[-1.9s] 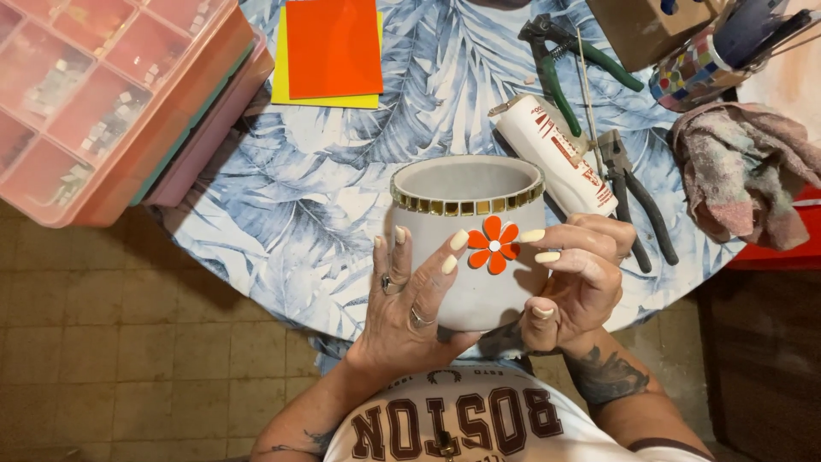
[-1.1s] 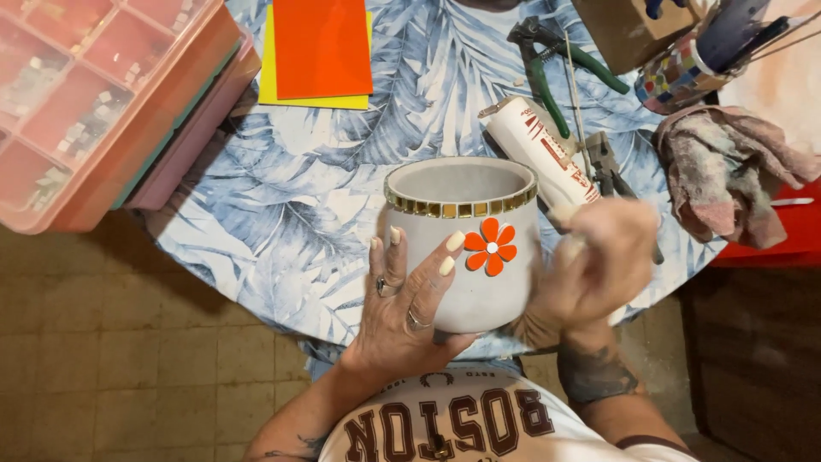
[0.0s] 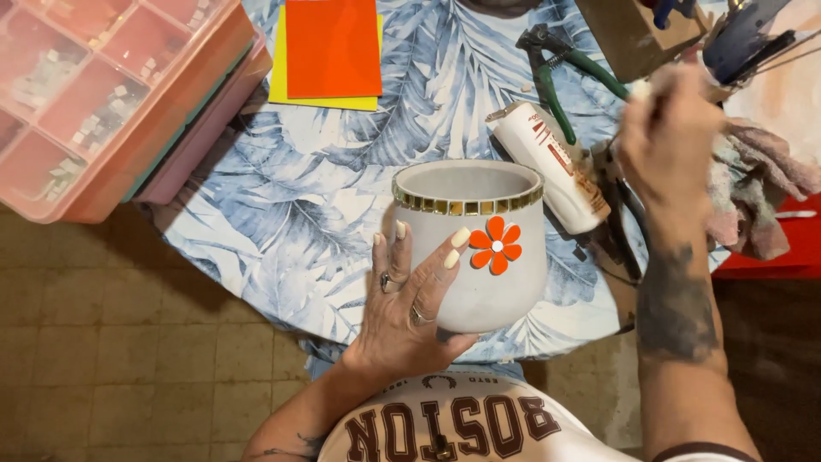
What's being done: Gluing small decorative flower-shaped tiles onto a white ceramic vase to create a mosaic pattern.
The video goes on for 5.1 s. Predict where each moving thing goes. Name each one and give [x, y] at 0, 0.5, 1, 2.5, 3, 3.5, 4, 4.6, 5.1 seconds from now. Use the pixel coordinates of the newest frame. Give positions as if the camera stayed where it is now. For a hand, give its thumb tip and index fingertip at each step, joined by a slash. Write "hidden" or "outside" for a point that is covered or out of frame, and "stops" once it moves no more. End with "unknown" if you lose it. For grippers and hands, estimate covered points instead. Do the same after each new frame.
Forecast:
long wooden skewer: [608, 169] [678, 325] [675, 312] [630, 337] [632, 336] [636, 339] [643, 335] [637, 343] [632, 346]
right hand: [645, 96]/[651, 101] [747, 352]/[719, 358] [609, 299]/[601, 286] [535, 283]/[529, 269] [540, 283]/[526, 268] [540, 279]/[530, 267] [546, 280]/[535, 267] [541, 279]/[531, 267] [538, 282]/[528, 269]

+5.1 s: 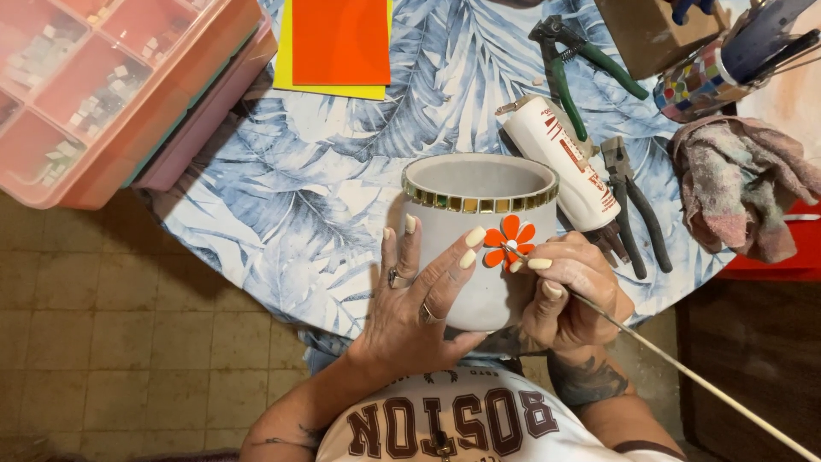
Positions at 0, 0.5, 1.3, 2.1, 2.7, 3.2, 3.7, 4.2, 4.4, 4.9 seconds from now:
long wooden skewer: [666, 357] [660, 358] [663, 354] [667, 352] [662, 350] [666, 349] [662, 359] [672, 346] [672, 342] [667, 337]
right hand: [558, 284]/[547, 271] [545, 279]/[544, 268] [547, 278]/[544, 268] [553, 279]/[552, 268] [551, 282]/[549, 268] [554, 282]/[547, 266] [547, 279]/[547, 269] [582, 296]/[577, 282] [573, 295]/[561, 283] [561, 287]/[546, 278]

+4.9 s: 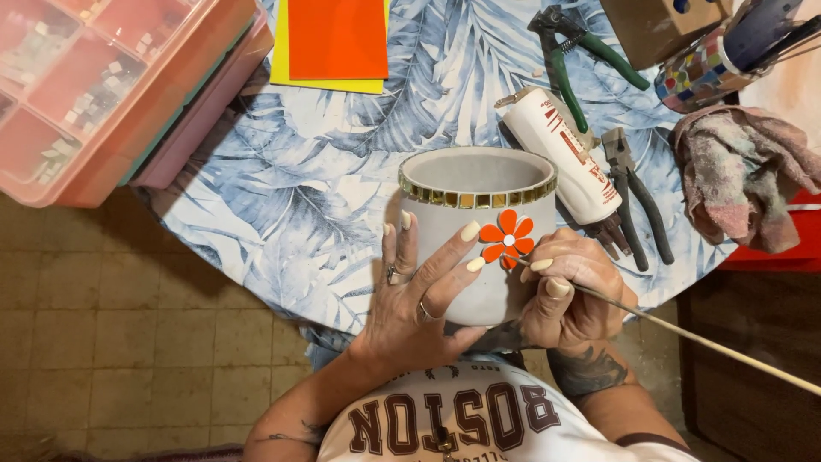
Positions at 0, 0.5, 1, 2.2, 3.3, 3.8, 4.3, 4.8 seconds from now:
long wooden skewer: [670, 327] [671, 327] [671, 329] [662, 352] [684, 322] stops
right hand: [562, 278]/[547, 269] [560, 276]/[547, 268] [558, 277]/[544, 266] [548, 276]/[540, 265] [580, 282]/[565, 268] [576, 275]/[569, 263] stops

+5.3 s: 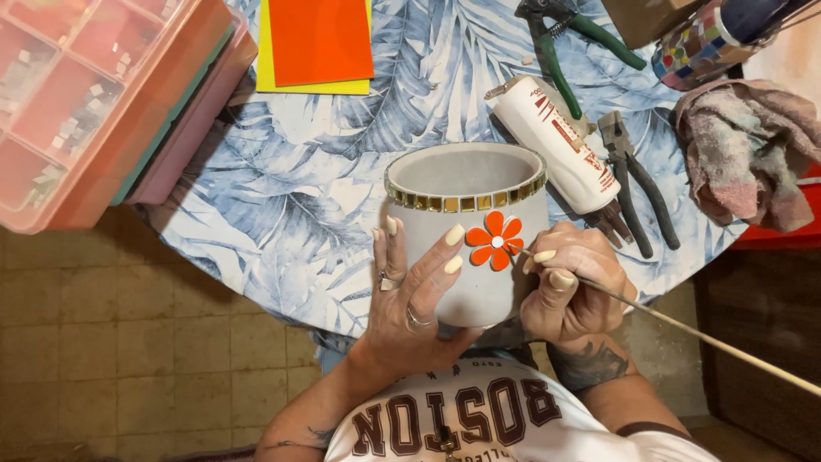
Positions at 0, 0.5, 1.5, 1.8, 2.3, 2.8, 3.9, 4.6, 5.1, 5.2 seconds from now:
long wooden skewer: [667, 320] [668, 335] [695, 310] [695, 311] [695, 309] [693, 304] [687, 300] [688, 321] [688, 310] [707, 294]
right hand: [561, 271]/[551, 259] [553, 267]/[548, 258] [571, 265]/[556, 247] [564, 258]/[551, 244] [561, 257]/[548, 243] [561, 255]/[547, 238] [558, 254]/[545, 240] [561, 264]/[550, 246] [566, 258]/[556, 244] [608, 264]/[593, 249]

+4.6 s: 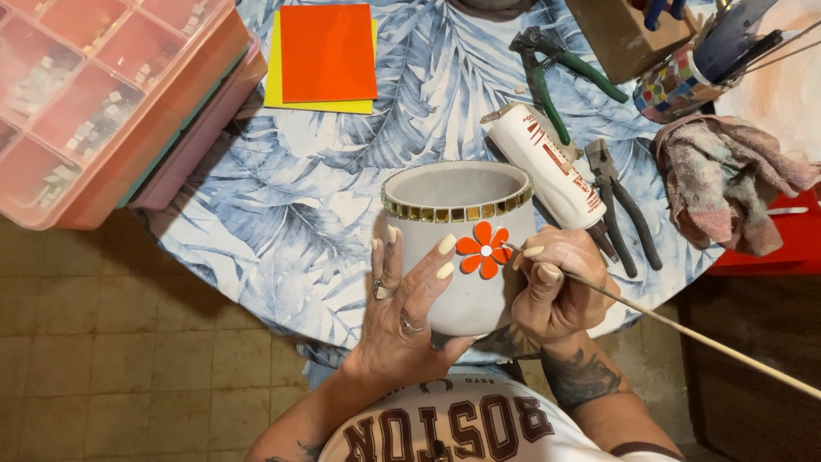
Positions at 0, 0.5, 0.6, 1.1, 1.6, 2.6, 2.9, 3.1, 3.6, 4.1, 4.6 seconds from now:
white ceramic vase with orange flower: [459, 248] [458, 247] [461, 250] [472, 258] [469, 261] [470, 256] [466, 258] stops
long wooden skewer: [667, 322] [667, 311] [683, 297] [624, 286] [642, 355] [611, 352] [589, 371] [574, 376] [559, 382] stops
left hand: [473, 323]/[445, 275] [473, 324]/[445, 272] [475, 325]/[446, 274] [479, 338]/[450, 279] [483, 343]/[442, 275] [487, 333]/[451, 271] [482, 324]/[455, 270] [476, 325]/[455, 271] [473, 327]/[459, 270] [475, 328]/[458, 272] [470, 333]/[462, 271]
right hand: [553, 269]/[542, 254] [557, 264]/[548, 252] [595, 269]/[581, 257] [609, 286]/[586, 275] [557, 320]/[535, 299] [560, 329]/[549, 308] [542, 333]/[539, 318] [524, 329]/[526, 317] [516, 329]/[516, 315] [516, 327]/[513, 313] [515, 321]/[514, 306]

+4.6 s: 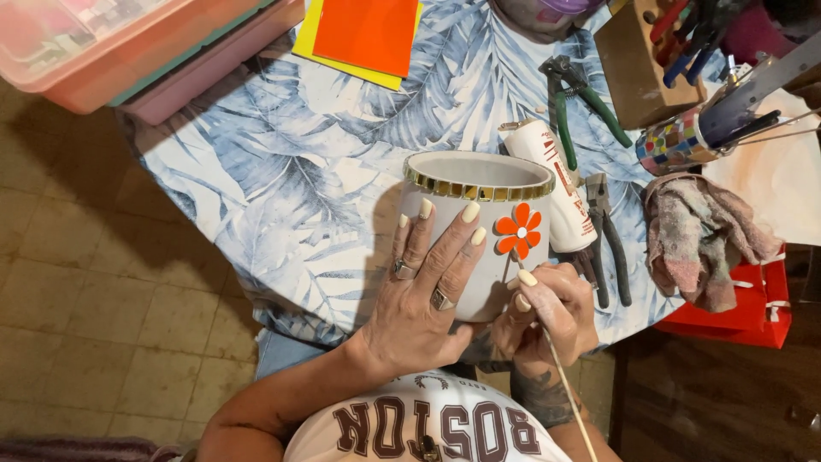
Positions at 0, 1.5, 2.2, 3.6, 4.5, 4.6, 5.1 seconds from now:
long wooden skewer: [557, 363] [580, 367] [572, 366] [634, 350] [678, 149] [680, 138] [658, 174]
left hand: [462, 313]/[479, 241] [467, 311]/[479, 239] [466, 311]/[478, 238] [487, 318]/[476, 241] [485, 319]/[469, 237] [485, 318]/[467, 231] [480, 312]/[465, 228]
right hand: [526, 297]/[528, 281] [540, 300]/[540, 286] [535, 296]/[536, 279] [560, 303]/[541, 286] [676, 208]/[664, 245] [658, 202]/[667, 249] [577, 302]/[581, 284]

